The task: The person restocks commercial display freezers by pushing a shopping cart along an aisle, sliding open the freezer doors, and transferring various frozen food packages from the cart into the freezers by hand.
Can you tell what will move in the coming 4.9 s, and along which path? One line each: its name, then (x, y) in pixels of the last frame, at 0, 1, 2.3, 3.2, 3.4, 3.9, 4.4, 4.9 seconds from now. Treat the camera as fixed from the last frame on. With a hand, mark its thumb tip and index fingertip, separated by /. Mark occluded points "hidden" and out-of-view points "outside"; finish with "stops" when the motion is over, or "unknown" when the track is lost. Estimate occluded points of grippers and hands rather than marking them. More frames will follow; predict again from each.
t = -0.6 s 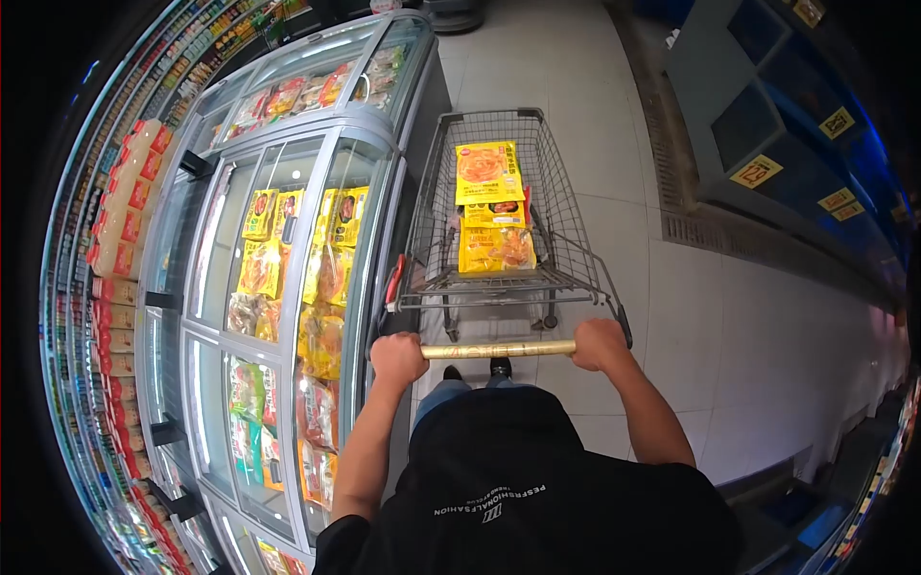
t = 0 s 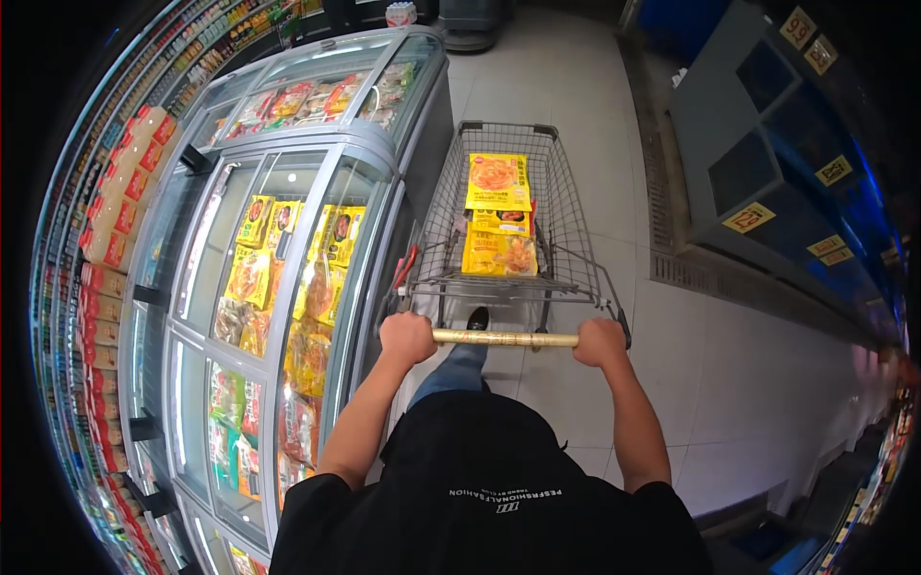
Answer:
metal wire shopping cart: (508, 230) (499, 147) (494, 135) (475, 123) stops
sliding glass freezer door: (260, 254) (260, 254) (260, 254) (260, 254) (260, 254) (273, 250) (267, 246) (224, 246)
left hand: (424, 339)/(419, 336) (439, 155)/(438, 159) (445, 133)/(445, 132) (340, 221)/(310, 217) (314, 237)/(287, 230) (293, 237)/(291, 238) (285, 239)/(285, 238) (235, 240)/(237, 241)
right hand: (586, 348)/(587, 345) (558, 167)/(559, 169) (533, 140)/(537, 133) (378, 135)/(368, 127) (328, 196)/(308, 192) (298, 227)/(296, 229) (285, 230)/(284, 231) (239, 233)/(236, 233)

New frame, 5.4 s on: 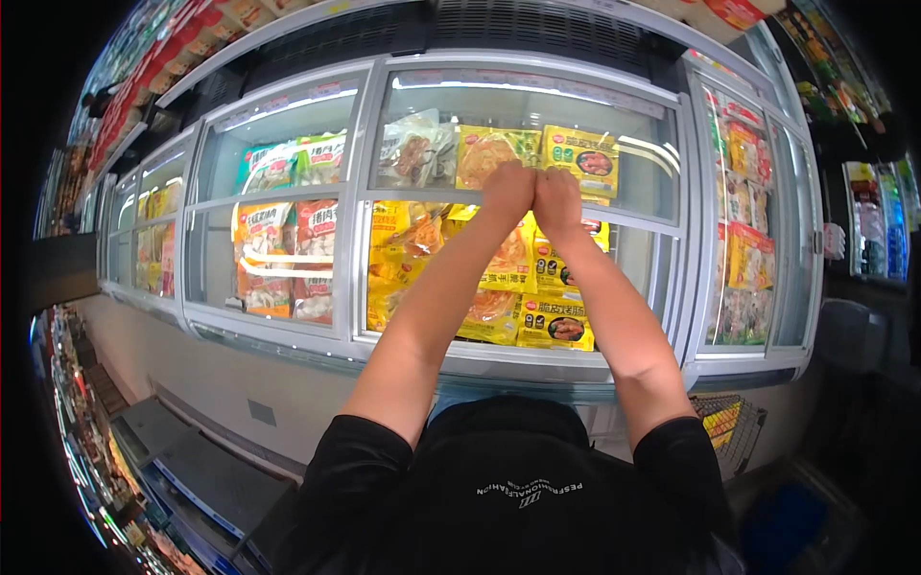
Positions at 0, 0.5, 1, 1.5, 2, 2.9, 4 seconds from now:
sliding glass freezer door: (527, 144) (538, 132) (562, 170) (601, 175) (601, 175) hidden hidden
yellow frozen pancake package: (717, 430) (717, 430) (717, 430) (717, 430) (717, 430) (714, 430) (690, 446)
left hand: (526, 186)/(525, 182) (523, 179)/(519, 176) (549, 207)/(563, 189) (686, 482)/(700, 476) (694, 496)/(702, 488) (712, 430)/(715, 413) (698, 443)/(697, 441)
right hand: (536, 188)/(537, 184) (555, 347)/(565, 333) (628, 495)/(635, 497) (661, 548)/(661, 549) (685, 509)/(688, 509) (701, 457)/(698, 459) (690, 467)/(688, 461)

